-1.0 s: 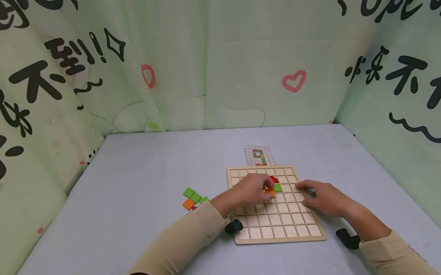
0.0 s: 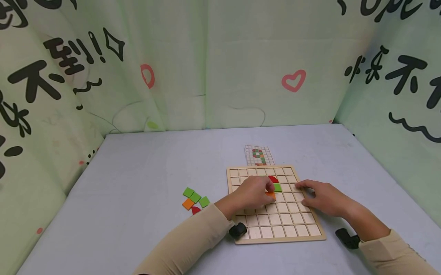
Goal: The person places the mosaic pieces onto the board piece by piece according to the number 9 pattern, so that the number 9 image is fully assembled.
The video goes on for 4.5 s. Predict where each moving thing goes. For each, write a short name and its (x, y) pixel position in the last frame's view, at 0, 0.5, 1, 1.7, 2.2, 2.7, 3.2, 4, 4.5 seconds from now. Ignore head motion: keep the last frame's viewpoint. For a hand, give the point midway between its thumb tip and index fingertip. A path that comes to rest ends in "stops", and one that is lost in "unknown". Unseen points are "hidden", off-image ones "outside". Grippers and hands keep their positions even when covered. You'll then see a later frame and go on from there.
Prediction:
left hand: (278, 194) (277, 196) (277, 196) (278, 196) (277, 196) (277, 196) (278, 194) (260, 191) (243, 188)

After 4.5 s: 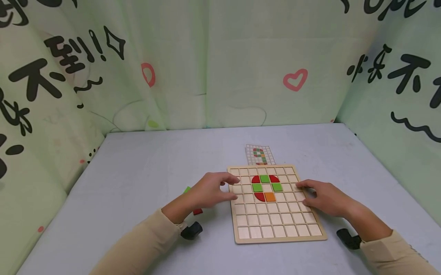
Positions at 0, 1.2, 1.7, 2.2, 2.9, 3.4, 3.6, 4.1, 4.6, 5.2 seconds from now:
green square tile: (205, 201) (205, 201) (205, 201) (206, 200) (207, 200) (208, 199) (208, 200) (208, 198) (216, 194) (234, 190)
left hand: (243, 188) (219, 192) (216, 196) (215, 197) (216, 198) (218, 199) (216, 198) (216, 197) (223, 192) (242, 190)

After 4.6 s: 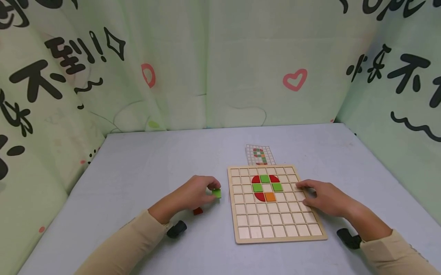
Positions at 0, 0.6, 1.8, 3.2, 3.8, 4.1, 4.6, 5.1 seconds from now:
green square tile: (216, 194) (235, 190) (260, 192) (275, 194) (278, 193) (279, 194) stops
left hand: (223, 192) (242, 190) (266, 190) (281, 191) (283, 191) (285, 191) stops

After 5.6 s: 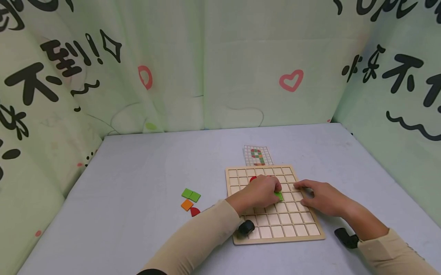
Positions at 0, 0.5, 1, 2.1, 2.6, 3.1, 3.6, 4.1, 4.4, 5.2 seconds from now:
left hand: (283, 193) (284, 194) (283, 193) (284, 193) (283, 193) (284, 195) (284, 194) (285, 194) (285, 193) (243, 182)

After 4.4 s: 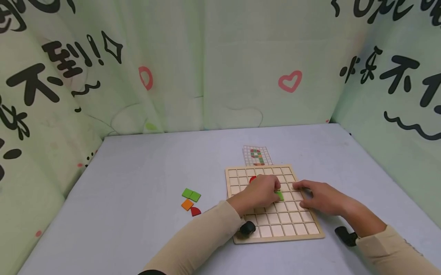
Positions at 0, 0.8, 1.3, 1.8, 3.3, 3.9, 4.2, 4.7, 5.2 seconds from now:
green square tile: (187, 193) (187, 193) (187, 193) (187, 193) (188, 192) (189, 192) (188, 192) (188, 185) (199, 184)
left hand: (284, 192) (242, 181) (216, 181) (202, 185) (196, 189) (196, 189) (196, 190) (194, 184) (206, 182)

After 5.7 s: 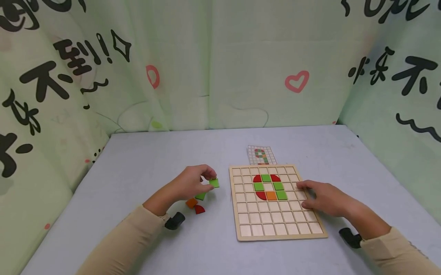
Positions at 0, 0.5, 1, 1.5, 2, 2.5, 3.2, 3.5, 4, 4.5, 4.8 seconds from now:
green square tile: (214, 183) (220, 185) (226, 187) (230, 188) (234, 189) (244, 191) (262, 197) (264, 198) (266, 198) (273, 198) (276, 199)
left hand: (221, 182) (227, 184) (233, 185) (237, 186) (240, 187) (250, 190) (268, 194) (269, 197) (271, 197) (278, 196) (282, 197)

